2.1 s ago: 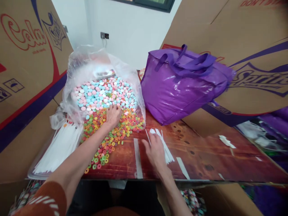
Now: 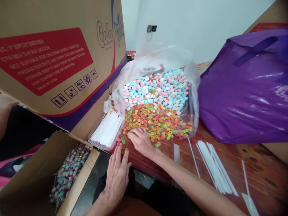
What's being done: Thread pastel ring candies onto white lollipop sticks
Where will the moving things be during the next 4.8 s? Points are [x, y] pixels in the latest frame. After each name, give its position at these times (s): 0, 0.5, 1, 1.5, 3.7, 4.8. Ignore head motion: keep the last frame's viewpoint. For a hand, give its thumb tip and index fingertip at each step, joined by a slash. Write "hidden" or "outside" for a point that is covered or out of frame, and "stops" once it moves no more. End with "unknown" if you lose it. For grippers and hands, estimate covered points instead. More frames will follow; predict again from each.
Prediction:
pile of colorful ring candies: [155, 123] [155, 124] [159, 121] [158, 124] [163, 120] [158, 119]
left hand: [126, 161]/[129, 149] [114, 166]/[117, 161] [117, 165]/[122, 162] [124, 150]/[126, 144] [154, 135]/[151, 121] [154, 135]/[152, 124]
right hand: [130, 135]/[128, 136] [118, 164]/[115, 164] [129, 133]/[127, 134] [133, 150]/[129, 152] [117, 107]/[112, 105] [116, 108]/[111, 107]

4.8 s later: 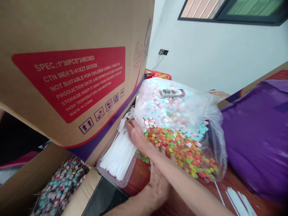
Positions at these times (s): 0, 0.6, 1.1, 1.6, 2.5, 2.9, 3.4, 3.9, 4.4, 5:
pile of colorful ring candies: [180, 151] [180, 152] [182, 152] [183, 153] [190, 160] [199, 166] stops
clear plastic bag of pastel candies: [178, 111] [178, 111] [178, 111] [178, 111] [178, 111] [173, 109] [168, 107] [166, 106] stops
left hand: [174, 171]/[171, 155] [175, 172]/[172, 155] [175, 172]/[172, 154] [176, 172]/[171, 154] [179, 145]/[177, 135] [179, 119]/[179, 108] [199, 133]/[192, 135] [192, 124]/[186, 123] [193, 135]/[191, 130] [198, 146]/[195, 137]
right hand: [131, 128]/[124, 125] [134, 131]/[125, 127] [134, 134]/[124, 131] [133, 136]/[123, 130] [211, 149]/[205, 140] [198, 121]/[196, 115] [190, 115]/[191, 117] [193, 126]/[190, 126] [196, 137]/[199, 131] outside

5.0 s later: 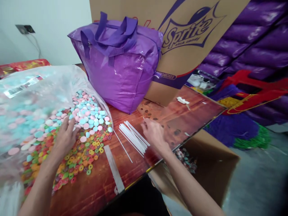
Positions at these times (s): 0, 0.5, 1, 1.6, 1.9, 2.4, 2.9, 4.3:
single white lollipop stick: [144, 120] [141, 126] [121, 145] [93, 144] [96, 145] [94, 151] [95, 151] [102, 155]
pale pink round candy: hidden hidden hidden [87, 154] [86, 159] [81, 167] [81, 166] [100, 159]
left hand: [78, 127]/[77, 120] [67, 127]/[66, 123] [86, 140]/[88, 137] [84, 154]/[87, 151] [75, 161]/[80, 157] [76, 169]/[84, 159] [82, 169]/[85, 158] [86, 161]/[92, 151]
right hand: [142, 124]/[142, 125] [151, 130]/[148, 126] [123, 145]/[117, 146] [85, 155]/[87, 156] [83, 161]/[86, 159] [79, 167]/[84, 167] [81, 166]/[86, 165] [102, 164]/[104, 173]

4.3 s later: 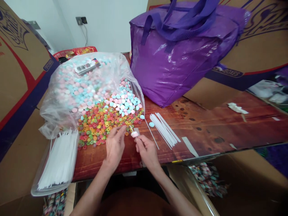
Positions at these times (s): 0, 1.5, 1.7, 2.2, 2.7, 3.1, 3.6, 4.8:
single white lollipop stick: [134, 133] [135, 131] [135, 130] [131, 130] [129, 132] [130, 128] [133, 125] [132, 124]
pale pink round candy: [135, 134] [135, 131] [135, 130] [131, 130] [129, 132] [133, 132] [134, 129] [133, 126]
yellow ring candy: hidden hidden hidden hidden [123, 125] [130, 129] [132, 125] [131, 121]
left hand: [124, 132]/[128, 126] [127, 123]/[129, 122] [128, 124]/[131, 121] [125, 120]/[127, 118] [126, 125]/[124, 124] [133, 129]/[128, 124] [122, 114]/[123, 111] [126, 131]/[125, 126]
right hand: [136, 138]/[136, 146] [137, 136]/[134, 141] [135, 135]/[134, 140] [134, 135]/[133, 143] [133, 137]/[134, 145] [134, 133]/[134, 142] [136, 132]/[136, 140] [131, 131]/[131, 133]

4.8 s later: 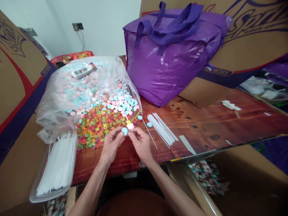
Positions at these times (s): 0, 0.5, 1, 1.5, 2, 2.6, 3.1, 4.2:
single white lollipop stick: [130, 125] [126, 128] [122, 136] [120, 138] [122, 139] [137, 132] [140, 134] [132, 135]
pale pink round candy: [130, 127] [127, 129] [124, 139] [122, 140] [121, 138] [136, 130] [139, 132] [131, 133]
yellow ring candy: [129, 122] [125, 125] [121, 135] [119, 137] [119, 135] [135, 128] [138, 129] [129, 130]
light blue round candy: [125, 131] [121, 132] [113, 130] [113, 129] [117, 131] [134, 125] [137, 126] [127, 128]
left hand: [124, 132]/[123, 127] [125, 136]/[121, 128] [115, 130]/[114, 128] [114, 131]/[112, 126] [116, 133]/[118, 127] [122, 117]/[125, 113] [130, 122]/[131, 118] [125, 124]/[124, 120]
right hand: [129, 132]/[129, 134] [126, 134]/[125, 136] [126, 143]/[123, 147] [125, 143]/[123, 149] [124, 142]/[124, 150] [139, 134]/[139, 143] [141, 136]/[138, 141] [135, 137]/[131, 141]

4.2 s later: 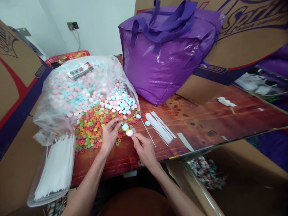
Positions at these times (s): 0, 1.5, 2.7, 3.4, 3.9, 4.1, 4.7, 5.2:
single white lollipop stick: [130, 134] [135, 130] [134, 134] [128, 139] [128, 138] [127, 139] [124, 136] [133, 137]
pale pink round candy: [130, 133] [134, 127] [134, 132] [127, 137] [127, 136] [126, 137] [123, 134] [131, 134]
yellow ring candy: [127, 130] [133, 124] [132, 129] [126, 134] [125, 133] [124, 134] [121, 132] [129, 132]
light blue round candy: [125, 127] [131, 122] [130, 126] [124, 131] [123, 131] [122, 131] [120, 130] [128, 129]
red ring candy: [121, 122] [126, 118] [129, 123] [122, 128] [121, 128] [120, 128] [118, 128] [126, 127]
pink round candy: hidden hidden [120, 120] [117, 123] [118, 124] [118, 125] [117, 126] [123, 124]
left hand: [122, 123]/[121, 120] [124, 117]/[126, 115] [122, 120]/[118, 120] [120, 126]/[118, 122] [118, 126]/[119, 121] [118, 126]/[118, 123] [118, 128]/[120, 124] [125, 127]/[123, 121]
right hand: [133, 136]/[129, 140] [137, 130]/[137, 139] [135, 135]/[136, 143] [130, 139]/[130, 146] [130, 138]/[129, 145] [128, 139]/[128, 146] [125, 136]/[126, 144] [135, 137]/[132, 142]

